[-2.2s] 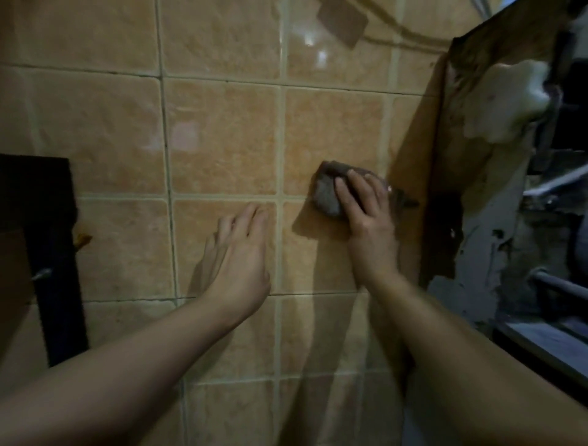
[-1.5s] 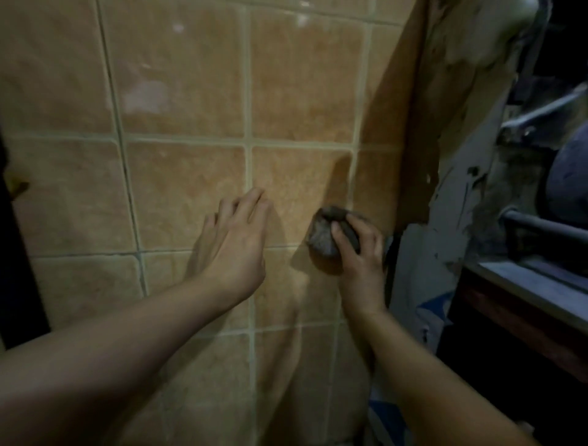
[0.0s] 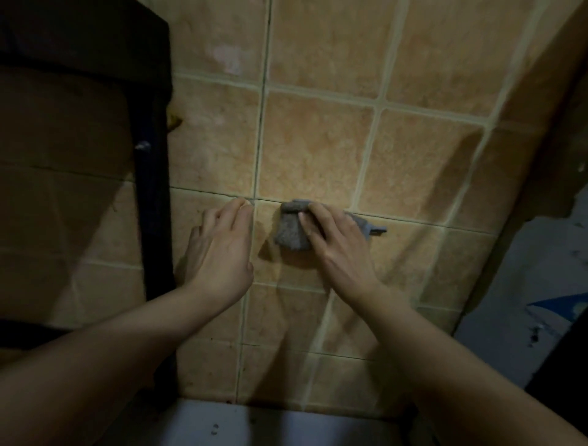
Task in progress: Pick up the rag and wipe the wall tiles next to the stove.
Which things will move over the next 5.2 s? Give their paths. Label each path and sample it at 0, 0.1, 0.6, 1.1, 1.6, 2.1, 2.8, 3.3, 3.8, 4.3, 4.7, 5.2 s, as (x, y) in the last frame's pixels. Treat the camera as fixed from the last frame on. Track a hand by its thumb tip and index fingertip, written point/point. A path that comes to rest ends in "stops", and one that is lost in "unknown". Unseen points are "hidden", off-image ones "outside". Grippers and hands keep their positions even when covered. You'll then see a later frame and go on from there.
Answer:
gray rag: (312, 226) (322, 186) (264, 184) (216, 158) (199, 170) (211, 228) (274, 296) (329, 296) (370, 293) (394, 321) (394, 304) (328, 311)
left hand: (246, 252)/(250, 199) (243, 247)/(245, 195) (196, 255)/(189, 198) (169, 243)/(163, 187) (151, 251)/(141, 200) (164, 290)/(158, 242) (213, 300)/(211, 251) (271, 304)/(272, 258) (317, 310)/(325, 265) (347, 331)/(356, 291) (331, 345)/(341, 302) (293, 355)/(298, 313)
right hand: (315, 237)/(308, 210) (325, 200)/(321, 173) (271, 195)/(268, 172) (225, 179)/(218, 149) (209, 185)/(199, 156) (219, 240)/(212, 216) (279, 301)/(265, 281) (329, 301)/(323, 283) (371, 307)/(369, 284) (391, 329)/(394, 308) (396, 312)/(395, 288) (329, 320)/(328, 299)

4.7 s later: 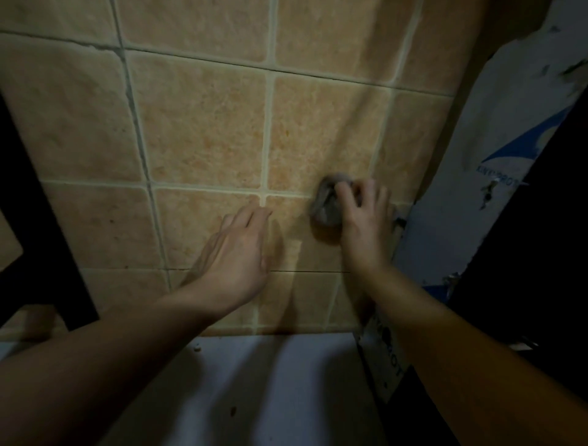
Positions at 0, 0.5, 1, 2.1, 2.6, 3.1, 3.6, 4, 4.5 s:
gray rag: (338, 202) (261, 216) (204, 239) (110, 213) (105, 233) (151, 273) (211, 259) (253, 269) (298, 288)
left hand: (262, 251)/(272, 201) (220, 268)/(223, 220) (160, 276)/(150, 227) (83, 283)/(62, 235) (100, 300)/(75, 260) (99, 323)/(85, 284) (147, 326)/(133, 281) (177, 324)/(167, 282) (232, 317)/(222, 270)
right hand: (341, 212)/(339, 183) (262, 225)/(261, 204) (212, 247)/(199, 223) (113, 228)/(100, 202) (113, 244)/(94, 220) (160, 282)/(142, 265) (221, 267)/(204, 245) (257, 288)/(246, 260) (295, 304)/(291, 274)

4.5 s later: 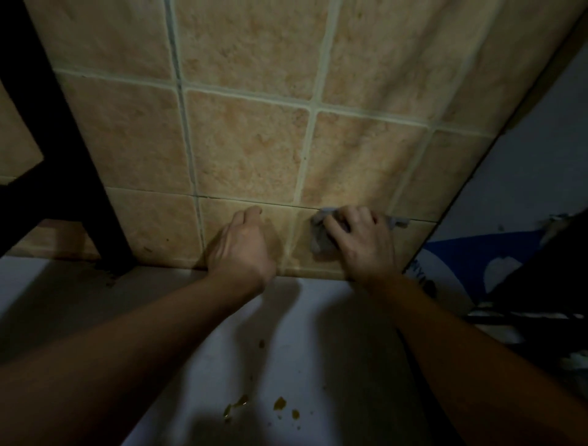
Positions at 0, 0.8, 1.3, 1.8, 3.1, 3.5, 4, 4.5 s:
gray rag: (336, 230) (353, 267) (366, 251) (322, 241) (229, 244) (189, 249) (130, 232) (180, 260)
left hand: (266, 252)/(255, 201) (287, 268)/(280, 223) (274, 275)/(269, 232) (234, 272)/(231, 231) (168, 289)/(152, 247) (149, 287)/(122, 249) (131, 291)/(97, 253) (156, 289)/(131, 258)
right hand: (331, 247)/(330, 215) (356, 278)/(364, 255) (364, 255)/(389, 249) (321, 249)/(340, 238) (242, 251)/(233, 237) (198, 260)/(189, 244) (128, 246)/(136, 226) (168, 274)/(171, 264)

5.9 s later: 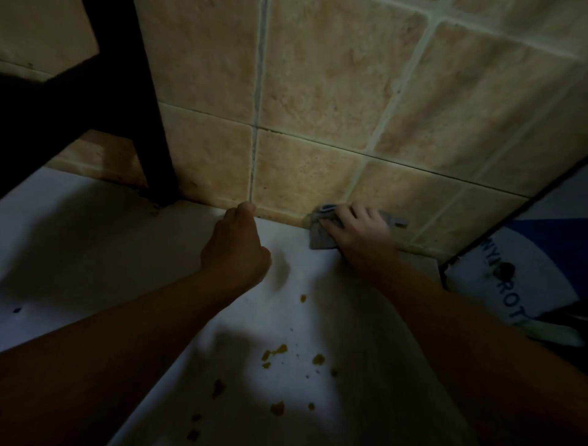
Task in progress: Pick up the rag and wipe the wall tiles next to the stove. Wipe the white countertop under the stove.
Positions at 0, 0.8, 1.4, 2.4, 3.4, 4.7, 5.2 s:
gray rag: (334, 227) (406, 249) (424, 233) (265, 168) outside outside outside
left hand: (261, 243)/(251, 200) (290, 260)/(283, 214) (314, 257)/(312, 207) (205, 198)/(180, 113) outside outside outside
right hand: (336, 227)/(332, 218) (415, 263)/(419, 251) (434, 250)/(437, 233) (306, 187)/(296, 152) outside outside outside

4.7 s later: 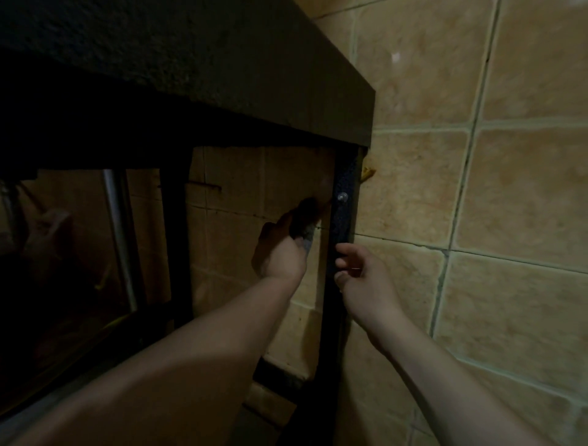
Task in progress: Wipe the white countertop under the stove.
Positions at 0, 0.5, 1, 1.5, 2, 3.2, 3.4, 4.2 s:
gray rag: (305, 225) (303, 287) (299, 320) (281, 354) (290, 373) (292, 374) (292, 374) (298, 368)
left hand: (294, 230)/(290, 222) (291, 289)/(298, 272) (288, 325)/(297, 307) (271, 336)/(278, 341) (280, 368)/(286, 373) unknown
right hand: (342, 269)/(333, 241) (340, 300)/(328, 274) (343, 336)/(328, 308) (346, 346)/(329, 317) (350, 351)/(335, 323) (318, 350)/(311, 330) (326, 358)/(315, 337) (338, 370)/(324, 341)

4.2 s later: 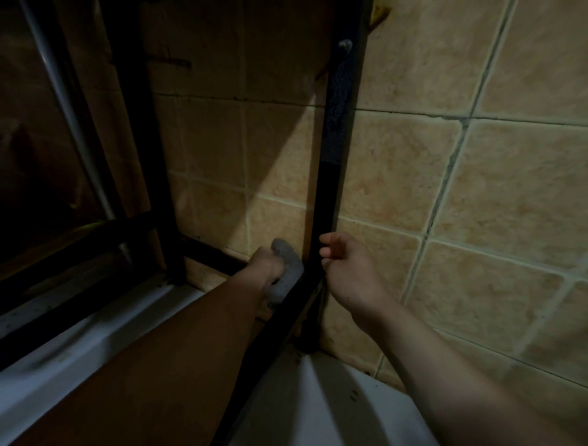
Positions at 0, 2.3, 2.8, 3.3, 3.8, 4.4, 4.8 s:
gray rag: (288, 270) (245, 127) (272, 187) (355, 308) outside outside outside
left hand: (276, 255)/(280, 259) (241, 85)/(243, 116) (257, 162)/(268, 147) (339, 283)/(324, 258) (421, 433)/(412, 400) outside/(424, 444) outside/(390, 436)
right hand: (329, 261)/(316, 236) (291, 170)/(298, 144) (332, 223)/(333, 197) (380, 325)/(391, 285) (434, 442)/(448, 402) outside outside

